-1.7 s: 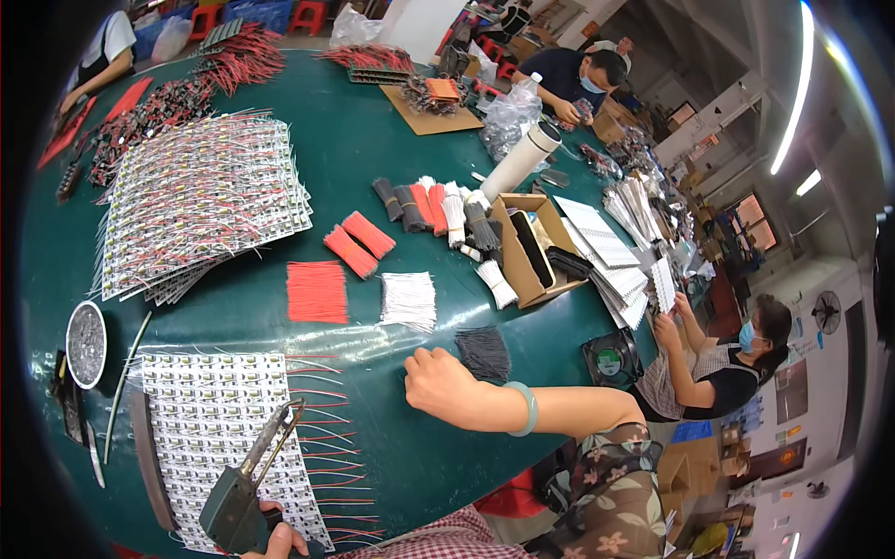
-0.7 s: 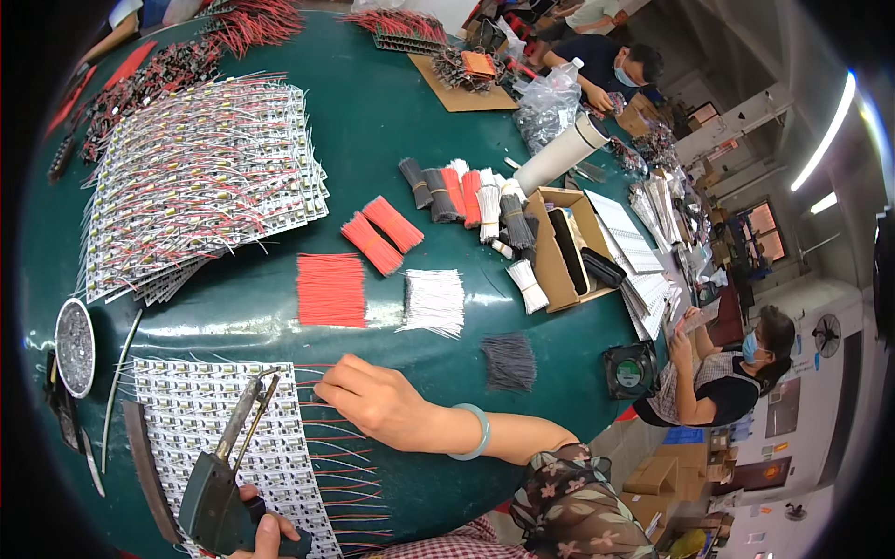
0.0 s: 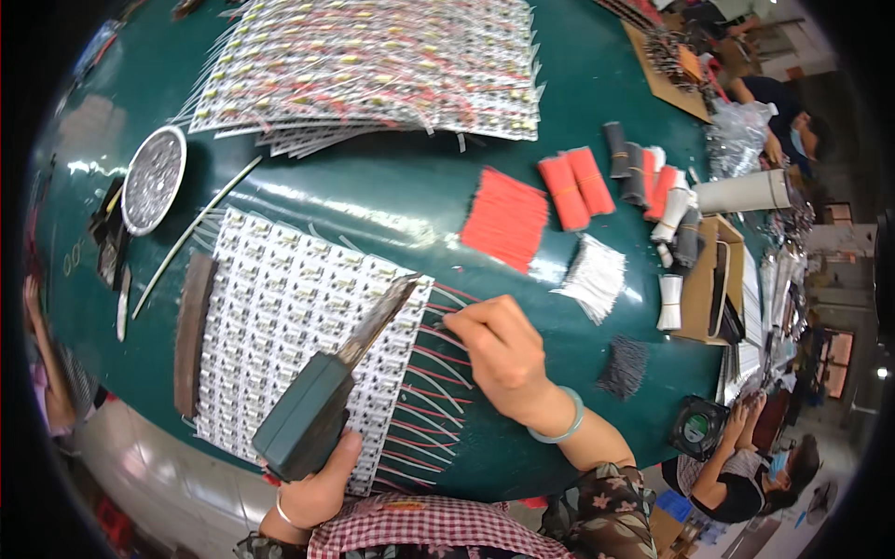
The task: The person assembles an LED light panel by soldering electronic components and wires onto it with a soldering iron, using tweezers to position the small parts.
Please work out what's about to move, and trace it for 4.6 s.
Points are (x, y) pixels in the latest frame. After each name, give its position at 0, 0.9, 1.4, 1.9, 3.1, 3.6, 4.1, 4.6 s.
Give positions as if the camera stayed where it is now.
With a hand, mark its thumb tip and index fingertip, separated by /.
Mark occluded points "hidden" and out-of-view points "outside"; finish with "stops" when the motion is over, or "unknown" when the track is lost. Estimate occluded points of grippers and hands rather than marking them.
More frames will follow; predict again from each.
dark green soldering gun: (316, 400) (352, 396) (357, 398) (361, 396) (337, 416) (353, 415) (343, 420) (337, 430)
small bunch of dark grey wires: (441, 327) (429, 306) (428, 302) (425, 303) (421, 322) (420, 322) (421, 320) (421, 335)
left hand: (351, 442)/(337, 417) (360, 433)/(348, 416) (364, 432)/(351, 418) (365, 433)/(350, 419) (355, 452)/(341, 431) (361, 448)/(345, 433) (355, 452)/(344, 436) (353, 461)/(340, 442)
right hand: (466, 336)/(454, 317) (451, 319)/(439, 298) (449, 319)/(437, 299) (445, 319)/(436, 298) (441, 341)/(433, 316) (440, 338)/(432, 315) (441, 337)/(433, 315) (445, 349)/(436, 330)

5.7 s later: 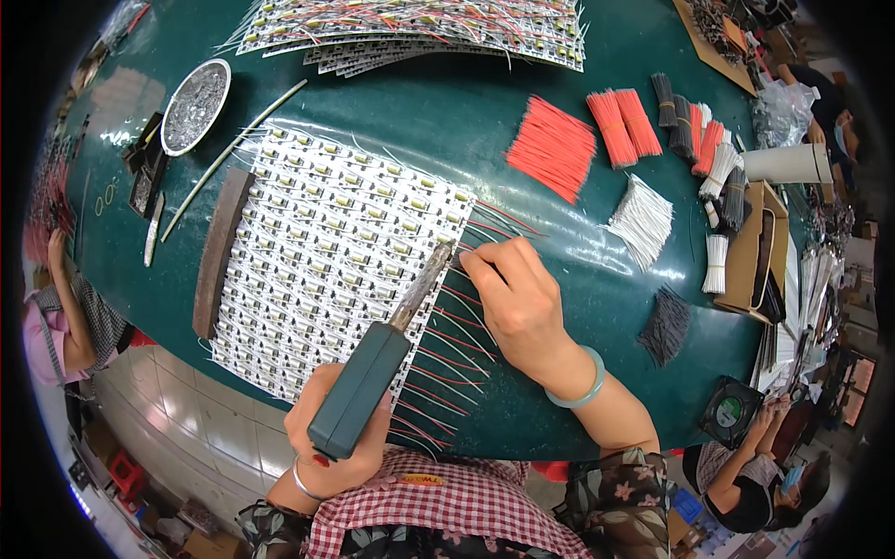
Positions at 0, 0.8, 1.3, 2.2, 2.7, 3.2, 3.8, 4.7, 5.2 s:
dark green soldering gun: (372, 366) (367, 373) (372, 373) (380, 375) (378, 382) (357, 383) (360, 386) (367, 388) (372, 388)
small bunch of dark grey wires: (459, 263) (456, 279) (451, 282) (450, 280) (450, 281) (458, 281) (447, 294) stops
left hand: (381, 396)/(369, 377) (374, 405)/(359, 382) (376, 408)/(363, 390) (381, 409)/(365, 395) (380, 411)/(365, 399) (370, 417)/(359, 396) (370, 421)/(359, 400) stops
right hand: (480, 283)/(471, 255) (478, 292)/(467, 274) (478, 292)/(463, 277) (474, 294)/(462, 275) (472, 294)/(462, 276) (478, 290)/(470, 275) (469, 307)/(456, 289) (466, 313)/(457, 292) (467, 314)/(455, 292)

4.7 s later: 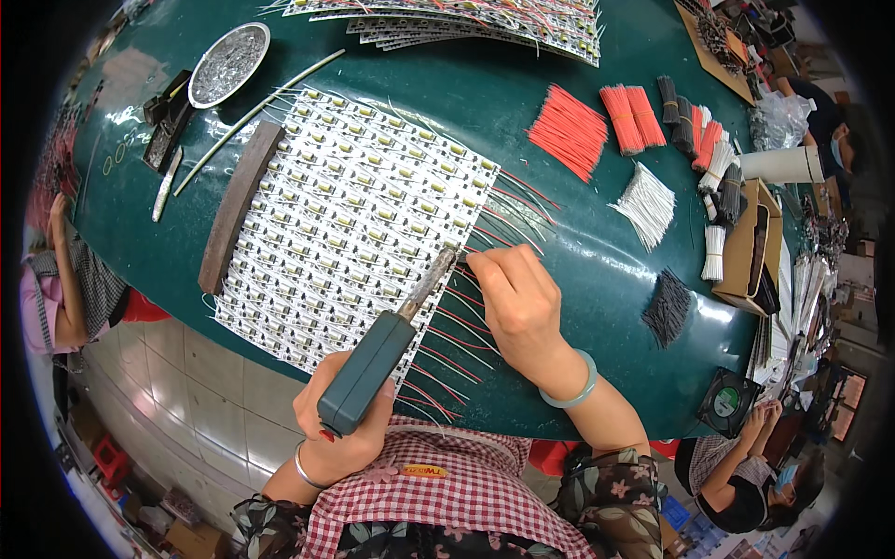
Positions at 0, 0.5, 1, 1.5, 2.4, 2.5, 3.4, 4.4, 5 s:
dark green soldering gun: (379, 352) (384, 353) (392, 355) (362, 356) (374, 368) (378, 370) (364, 377) (369, 383) (373, 390)
small bunch of dark grey wires: (466, 264) (464, 265) (464, 264) (464, 264) (456, 284) (457, 285) (459, 281) (449, 296) (449, 297)
left hand: (383, 385)/(374, 366) (385, 385)/(372, 369) (386, 388)/(374, 376) (383, 393)/(371, 371) (377, 398)/(365, 384) (382, 399)/(368, 385) (373, 409)/(365, 385) (374, 411)/(362, 394) (375, 416)/(364, 404)
right hand: (482, 281)/(475, 258) (483, 282)/(474, 258) (482, 284)/(473, 257) (481, 281)/(474, 258) (474, 294)/(467, 280) (474, 294)/(467, 280) (478, 292)/(469, 278) (465, 308)/(458, 294) (467, 310)/(459, 294)

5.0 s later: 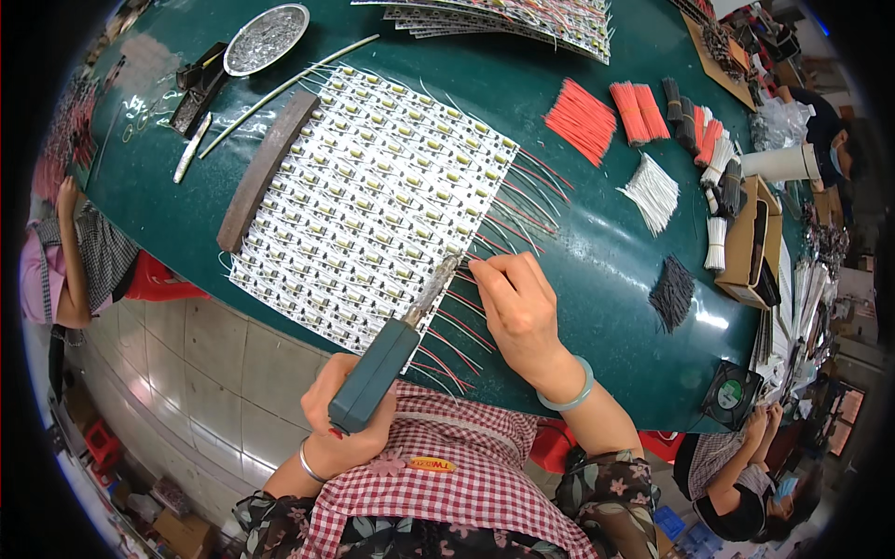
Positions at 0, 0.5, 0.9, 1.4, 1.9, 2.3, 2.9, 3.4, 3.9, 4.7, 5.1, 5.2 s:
dark green soldering gun: (386, 356) (384, 354) (391, 352) (366, 359) (362, 361) (360, 364) (375, 370) (384, 370) (374, 379) (388, 371) (384, 373) (371, 371)
small bunch of dark grey wires: (467, 267) (468, 269) (471, 271) (470, 271) (501, 281) (498, 296) (462, 286) (460, 284) (460, 283) (469, 289) stops
left hand: (386, 385)/(376, 370) (385, 383)/(373, 364) (387, 383)/(378, 365) (378, 385)/(369, 367) (371, 389)/(366, 371) (368, 389)/(361, 371) (377, 393)/(366, 375) (382, 393)/(374, 377) (379, 398)/(368, 377) (386, 393)/(382, 380) (384, 395)/(375, 381) (380, 398)/(369, 381)
right hand: (483, 282)/(477, 263) (483, 281)/(479, 266) (483, 280)/(482, 267) (483, 282)/(480, 267) (515, 295)/(511, 281) (503, 306)/(506, 293) (474, 295)/(470, 284) (474, 299)/(470, 282) (475, 300)/(468, 280) (479, 300)/(479, 288) (479, 299)/(478, 287) unknown

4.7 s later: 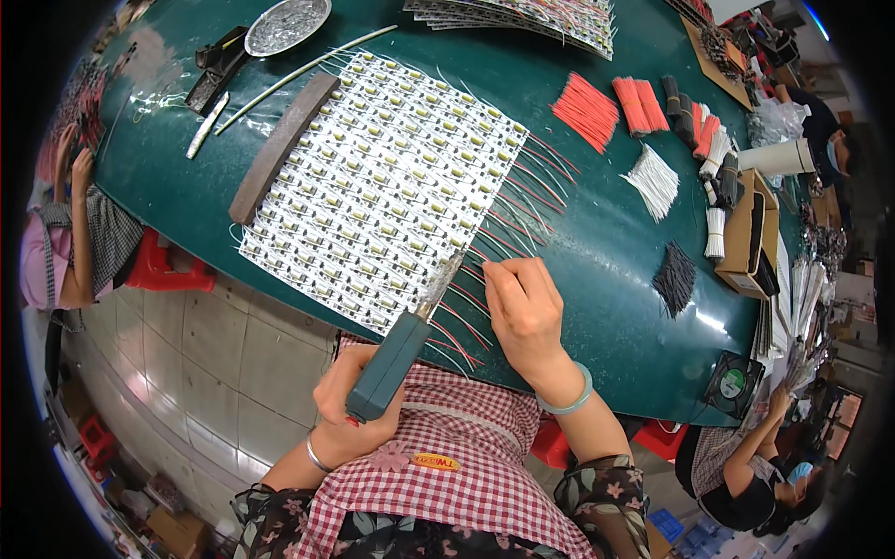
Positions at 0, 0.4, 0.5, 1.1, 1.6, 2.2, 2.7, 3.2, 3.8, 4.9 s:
dark green soldering gun: (397, 348) (393, 350) (379, 349) (318, 333) (361, 360) (387, 364) (369, 372) (365, 377) (373, 380) (380, 379)
small bunch of dark grey wires: (480, 267) (479, 265) (484, 268) (517, 290) (460, 280) (458, 277) (457, 277) (454, 291) stops
left hand: (394, 371)/(390, 356) (391, 374)/(384, 357) (387, 376)/(377, 358) (333, 375)/(353, 340) (382, 403)/(372, 380) (394, 395)/(381, 375) (385, 403)/(374, 379) (383, 405)/(369, 379) (382, 407)/(368, 381) (385, 407)/(374, 391)

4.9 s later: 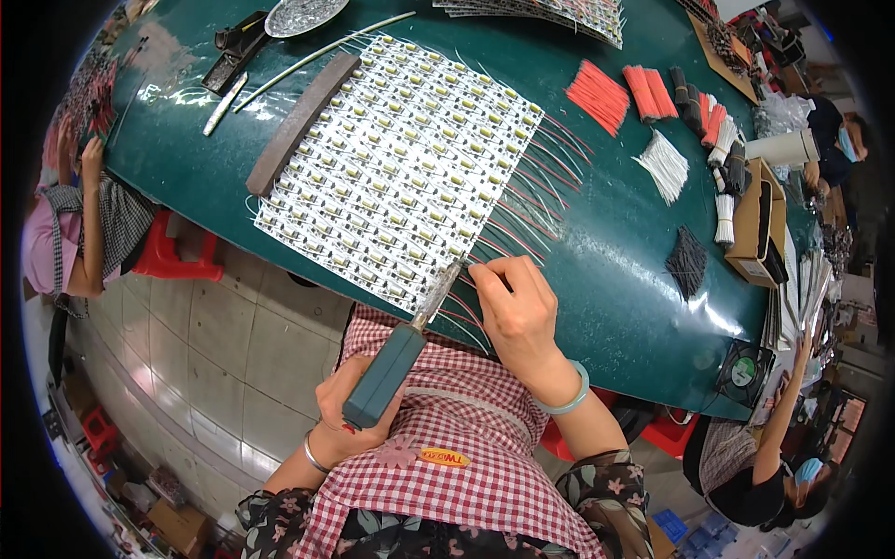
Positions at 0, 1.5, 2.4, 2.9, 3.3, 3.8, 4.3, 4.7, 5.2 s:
dark green soldering gun: (394, 358) (384, 373) (374, 379) (365, 382) (368, 386) (372, 385) (361, 392) stops
small bunch of dark grey wires: (467, 268) (460, 284) (459, 284) (456, 295) (452, 301) (451, 299) (450, 303) (444, 315) (442, 313)
left hand: (399, 387)/(388, 369) (388, 397)/(376, 377) (389, 401)/(377, 383) (382, 405)/(368, 384) (378, 410)/(365, 387) (382, 412)/(371, 394) (375, 414)/(364, 393) (369, 420)/(360, 403) (371, 420)/(362, 405)
right hand: (483, 286)/(475, 269) (476, 299)/(468, 286) (474, 299)/(467, 287) (471, 304)/(466, 294) (465, 311)/(460, 302) (464, 309)/(459, 302) (463, 312)/(460, 304) (455, 322)/(454, 317) (455, 321)/(452, 318)

